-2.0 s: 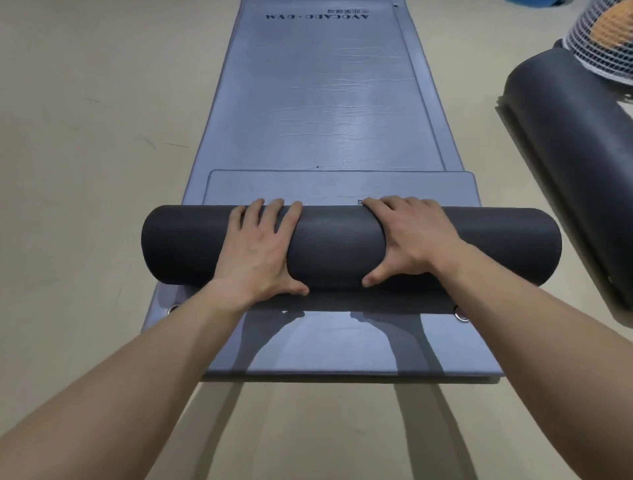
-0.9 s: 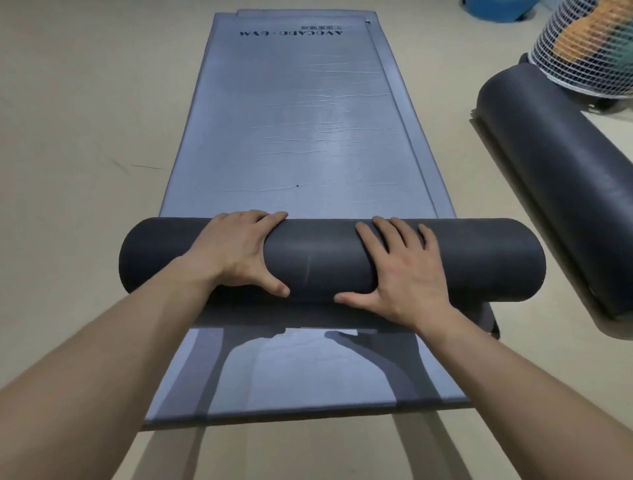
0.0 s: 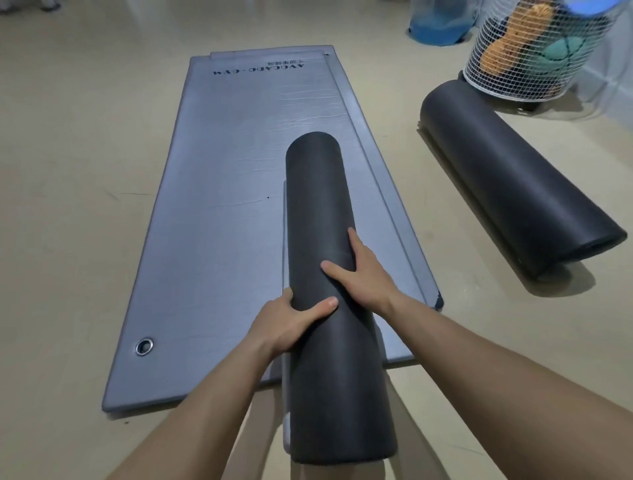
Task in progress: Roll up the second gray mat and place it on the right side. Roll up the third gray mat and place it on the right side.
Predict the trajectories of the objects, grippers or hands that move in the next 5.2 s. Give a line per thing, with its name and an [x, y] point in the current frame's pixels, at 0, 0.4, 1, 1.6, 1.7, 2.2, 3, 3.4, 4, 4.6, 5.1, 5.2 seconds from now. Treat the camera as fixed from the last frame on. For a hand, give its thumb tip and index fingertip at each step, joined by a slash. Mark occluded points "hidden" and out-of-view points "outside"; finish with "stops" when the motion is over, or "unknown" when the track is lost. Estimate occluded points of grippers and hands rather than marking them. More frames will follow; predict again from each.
gray exercise mat: [328, 282] [389, 279] [546, 185] [520, 119] [518, 114] [548, 103] [577, 101] [437, 170] stops
gray exercise mat: [259, 183] [259, 183] [259, 183] [259, 183] [259, 183] [259, 183] [259, 183] [259, 183] [271, 193] [271, 188] stops
left hand: [339, 298]/[311, 291] [367, 297]/[337, 285] [462, 229]/[422, 212] [451, 190]/[421, 173] [448, 190]/[422, 172] [483, 177]/[451, 163] [501, 173]/[482, 154] [419, 201]/[407, 190] [243, 396]/[268, 338] [238, 288]/[223, 291] [233, 316]/[227, 263] [239, 314]/[234, 262]
right hand: [319, 264]/[349, 228] [349, 282]/[371, 267] [448, 218]/[469, 203] [453, 175]/[472, 157] [454, 172]/[473, 155] [481, 162]/[500, 144] [515, 154]/[532, 142] [468, 200]/[472, 194] [329, 388]/[335, 346] [330, 304]/[315, 289] [311, 250]/[303, 242] [305, 268]/[306, 252]

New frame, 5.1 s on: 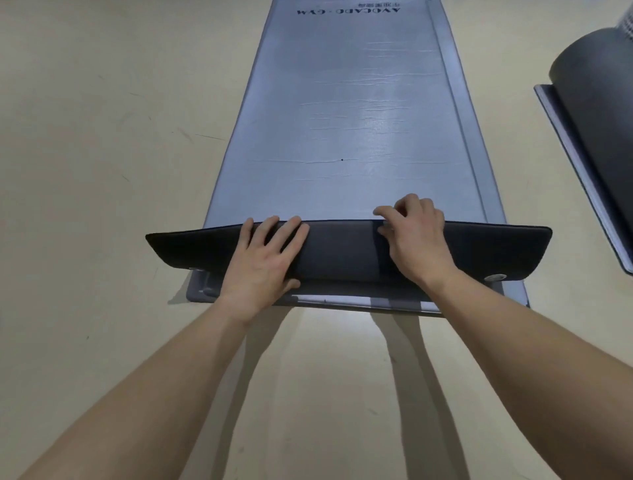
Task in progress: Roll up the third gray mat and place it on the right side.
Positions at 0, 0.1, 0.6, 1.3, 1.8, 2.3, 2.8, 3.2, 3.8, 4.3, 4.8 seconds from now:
gray exercise mat: [348, 148] [348, 154] [350, 163] [358, 188] [353, 178] [355, 179] [357, 190] [354, 180] [359, 191] [357, 185] [362, 197]
left hand: [295, 279]/[297, 224] [300, 278]/[305, 225] [280, 284]/[291, 238] [301, 279]/[282, 277] [313, 321]/[297, 257] [321, 294]/[306, 245] [317, 301]/[305, 271] [323, 290]/[312, 237] [313, 307]/[314, 263] [331, 309]/[325, 239] [324, 302]/[319, 251]
right hand: [390, 226]/[382, 216] [380, 244]/[383, 228] [385, 293]/[378, 247] [395, 284]/[411, 286] [389, 248]/[402, 249] [360, 290]/[372, 241] [371, 333]/[377, 264] [375, 294]/[374, 232] [394, 308]/[383, 263] [381, 307]/[375, 238] [382, 304]/[371, 252]

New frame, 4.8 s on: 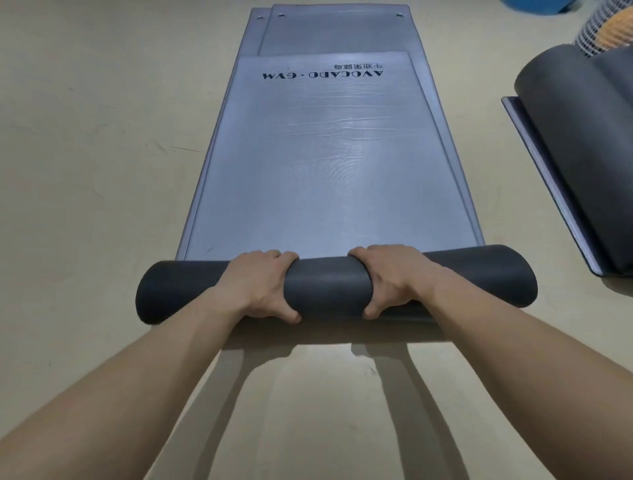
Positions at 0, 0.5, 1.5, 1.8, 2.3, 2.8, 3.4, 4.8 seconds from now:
gray exercise mat: [330, 208] [329, 208] [327, 224] [328, 219] [329, 211] [332, 224] [331, 220] [334, 235]
left hand: [302, 315]/[297, 263] [306, 313]/[301, 252] [304, 318]/[305, 265] [305, 312]/[299, 236] [304, 291]/[298, 230] [312, 309]/[302, 234] [308, 289]/[300, 219] [298, 291]/[291, 213]
right hand: [360, 315]/[349, 262] [356, 310]/[349, 246] [362, 322]/[353, 251] [354, 313]/[348, 241] [360, 288]/[348, 229] [352, 303]/[350, 234] [352, 287]/[346, 216] [355, 304]/[352, 221]

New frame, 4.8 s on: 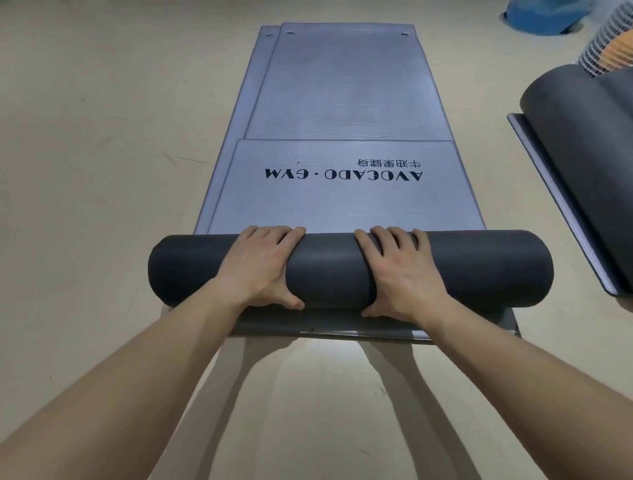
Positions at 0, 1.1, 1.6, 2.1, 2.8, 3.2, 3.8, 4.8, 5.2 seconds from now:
gray exercise mat: [344, 249] [363, 250] [360, 285] [357, 252] [357, 274] [353, 257] [369, 291] [531, 225] [554, 186]
left hand: [307, 306]/[301, 227] [317, 303]/[312, 221] [310, 323]/[312, 262] [322, 284]/[317, 203] [310, 303]/[305, 250] [314, 281]/[288, 241] [378, 310]/[347, 304] [567, 251]/[532, 244] [568, 203]/[526, 193]
right hand: [365, 320]/[362, 236] [377, 299]/[377, 222] [380, 332]/[379, 250] [375, 315]/[379, 222] [379, 332]/[374, 234] [377, 291]/[361, 210] [396, 273]/[427, 256] [571, 241]/[582, 213] [597, 195]/[597, 180]

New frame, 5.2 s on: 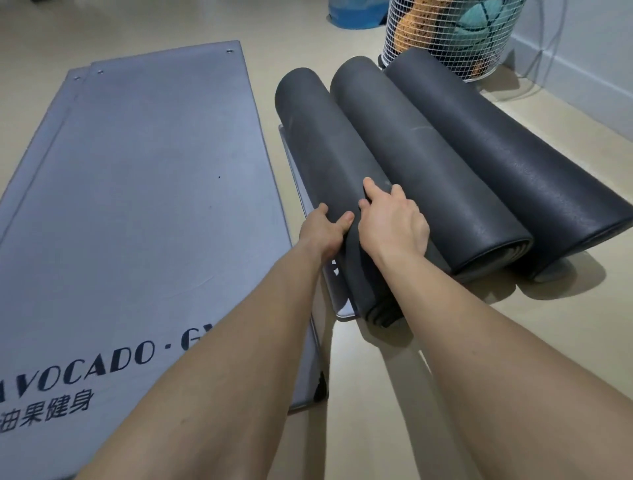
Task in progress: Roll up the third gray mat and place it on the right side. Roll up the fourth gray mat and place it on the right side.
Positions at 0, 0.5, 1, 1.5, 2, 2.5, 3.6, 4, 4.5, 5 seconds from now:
gray exercise mat: [348, 190] [353, 182] stops
gray exercise mat: [148, 218] [148, 218] [143, 214] [123, 220] [120, 229] [142, 231] [139, 253] [143, 247] [150, 244] [153, 263]
left hand: [350, 211]/[321, 206] [338, 263]/[322, 240] outside/[96, 427] outside/[15, 453] outside [11, 461]/outside [22, 455]/[17, 463] outside/[50, 427] [59, 459]/[39, 387] outside/[51, 405]
right hand: [366, 198]/[369, 180] [365, 202]/[367, 187] [175, 455]/[196, 411] [177, 411]/[191, 411] [110, 479]/[102, 419] [133, 436]/[161, 364] [104, 448]/[162, 408] [94, 431]/[162, 373] [139, 418]/[133, 348] [184, 441]/[160, 371]

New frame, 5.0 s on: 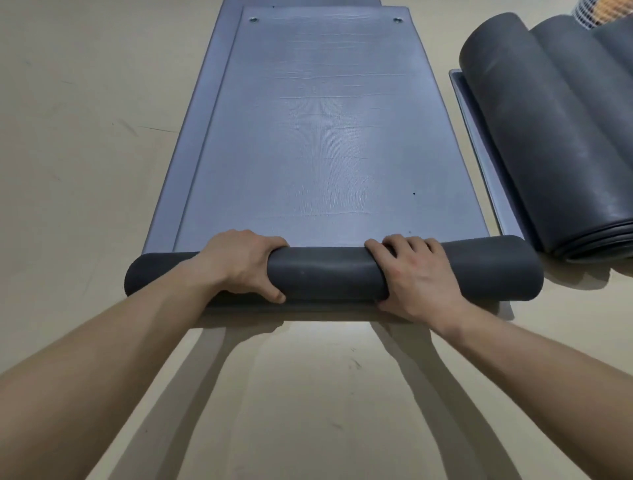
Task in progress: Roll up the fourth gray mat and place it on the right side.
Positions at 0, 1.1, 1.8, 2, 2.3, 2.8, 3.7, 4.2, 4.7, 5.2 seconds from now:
gray exercise mat: [328, 173] [329, 175] [328, 187] [329, 189] [331, 188] [332, 172] [332, 185] [328, 209] [324, 197] [333, 222]
left hand: [287, 298]/[289, 252] [299, 307]/[303, 256] [303, 300]/[305, 253] [306, 312]/[301, 246] [305, 296]/[307, 231] [290, 279]/[295, 204] [284, 269]/[282, 212] [291, 299]/[286, 226] [294, 292]/[287, 207] [294, 299]/[294, 217]
right hand: [385, 308]/[376, 251] [373, 301]/[362, 235] [378, 302]/[364, 251] [377, 305]/[364, 257] [382, 305]/[373, 235] [375, 271]/[365, 203] [365, 280]/[359, 207] [365, 302]/[359, 224] [367, 271]/[351, 197] [358, 296]/[351, 220]

